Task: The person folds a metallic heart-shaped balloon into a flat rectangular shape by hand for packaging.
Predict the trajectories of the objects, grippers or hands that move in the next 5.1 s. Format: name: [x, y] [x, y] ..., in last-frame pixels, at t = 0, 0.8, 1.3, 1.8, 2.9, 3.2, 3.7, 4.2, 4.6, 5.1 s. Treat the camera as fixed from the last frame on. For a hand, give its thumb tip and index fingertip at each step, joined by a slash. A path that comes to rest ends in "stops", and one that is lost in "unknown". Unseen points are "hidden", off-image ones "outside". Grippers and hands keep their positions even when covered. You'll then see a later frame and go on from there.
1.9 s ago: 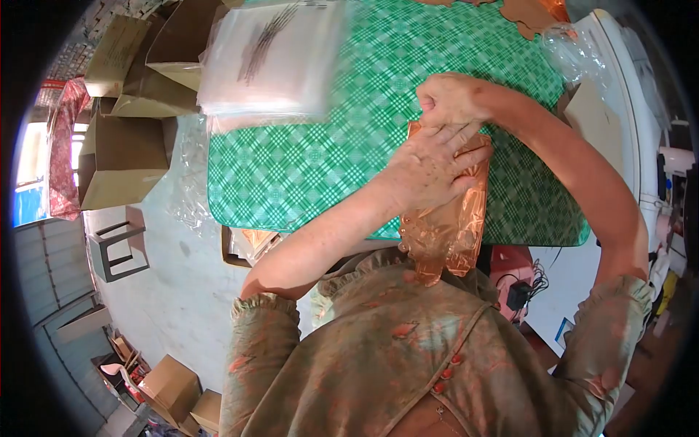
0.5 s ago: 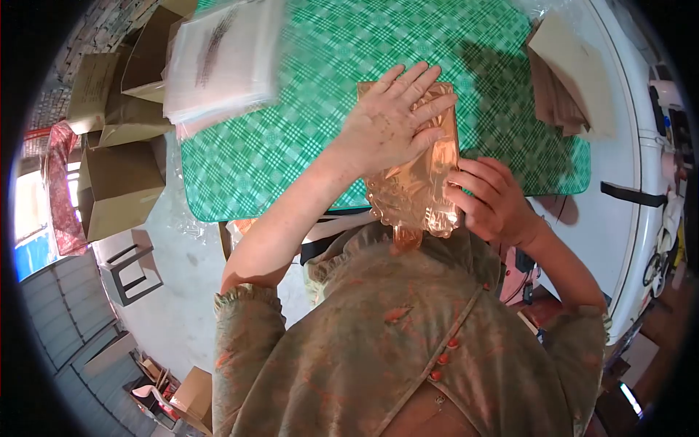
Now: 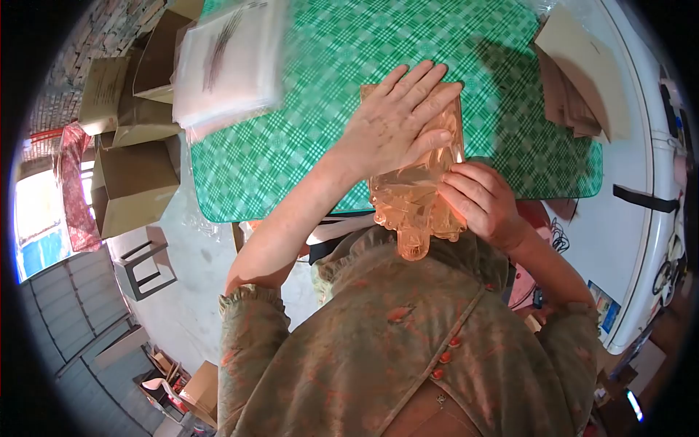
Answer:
copper foil balloon: [415, 164] [413, 157] [412, 135] [411, 132] [405, 156] [404, 153] [408, 156] [411, 156] [409, 134] [411, 128]
left hand: [448, 134]/[459, 86] [378, 217]/[379, 181] [379, 190]/[371, 176] [378, 168]/[369, 169] [365, 195]/[369, 182] [366, 193]/[370, 182] [364, 196]/[376, 182] [369, 192]/[377, 178] [368, 179]/[365, 163] [370, 183]/[375, 165]
right hand: [453, 199]/[442, 185] [454, 195]/[446, 181] [457, 176]/[456, 167] [450, 158]/[460, 153] [464, 194]/[457, 175] [459, 191]/[456, 173] [457, 192]/[456, 178] [457, 188]/[461, 182] [463, 183]/[462, 164] [462, 177]/[456, 158]

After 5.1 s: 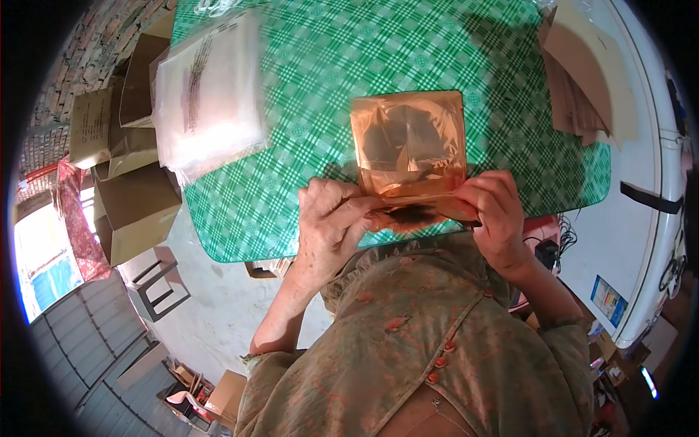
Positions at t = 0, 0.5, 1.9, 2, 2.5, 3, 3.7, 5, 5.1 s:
left hand: [371, 219]/[375, 201] [376, 201]/[366, 200] [438, 225]/[448, 158] [437, 226]/[447, 159] [433, 221]/[449, 166] [413, 199]/[436, 142] [427, 161]/[420, 108] stops
right hand: [467, 203]/[460, 190] [461, 197]/[468, 188] [460, 184]/[472, 189] [459, 184]/[471, 189] [454, 198]/[462, 166] [415, 243]/[445, 159] [417, 241]/[444, 162] [421, 174]/[443, 102] [428, 174]/[445, 103]

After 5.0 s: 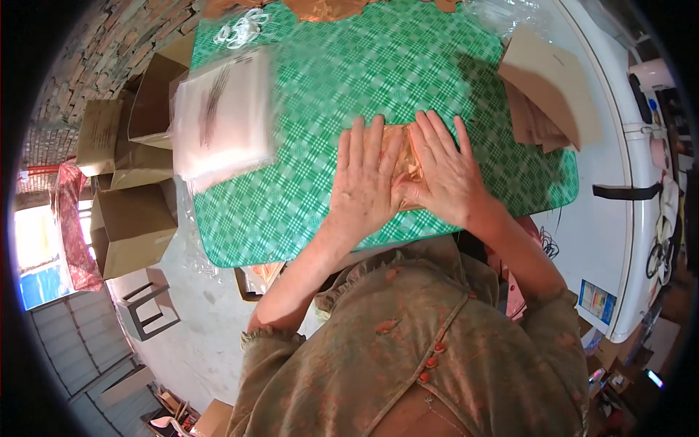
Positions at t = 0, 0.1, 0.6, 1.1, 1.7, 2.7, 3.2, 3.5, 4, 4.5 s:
copper foil balloon: [400, 166] [401, 169] [398, 208] stops
left hand: [405, 180]/[394, 130] [405, 181]/[395, 132] [403, 217]/[404, 173] [388, 257]/[404, 221] [381, 247]/[400, 227] [384, 247]/[401, 227] [379, 248]/[401, 225] stops
right hand: [400, 187]/[416, 126] [406, 187]/[418, 127] [431, 243]/[419, 224] [431, 242]/[420, 225] [508, 101]/[516, 77] [527, 88]/[538, 76] [536, 92]/[542, 92] [527, 95]/[535, 88] [531, 102]/[548, 78] [544, 103]/[556, 87]

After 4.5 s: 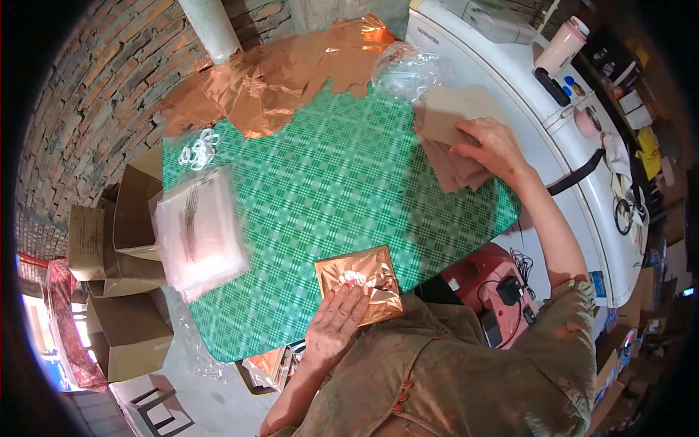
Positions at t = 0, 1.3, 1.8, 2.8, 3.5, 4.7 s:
cardboard backing card with hang slot: [467, 122] [471, 126] [464, 132] [464, 133] [465, 136] [433, 158]
right hand: [455, 151]/[463, 129] [426, 167]/[430, 146] [458, 100]/[458, 99] [464, 101]/[467, 99] [469, 99]/[474, 98] [496, 168]/[491, 173]

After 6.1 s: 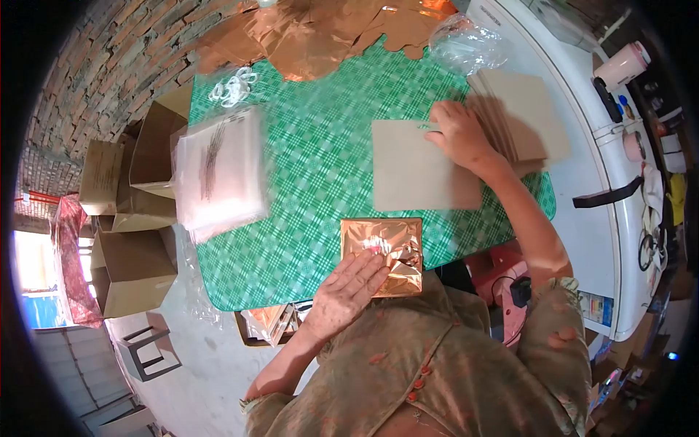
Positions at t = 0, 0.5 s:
copper foil balloon: [381, 257] [379, 274]
cardboard backing card with hang slot: [424, 165] [409, 171]
left hand: [365, 289]/[384, 268] [363, 305]/[379, 285]
right hand: [429, 136]/[433, 119] [432, 208]/[428, 154]

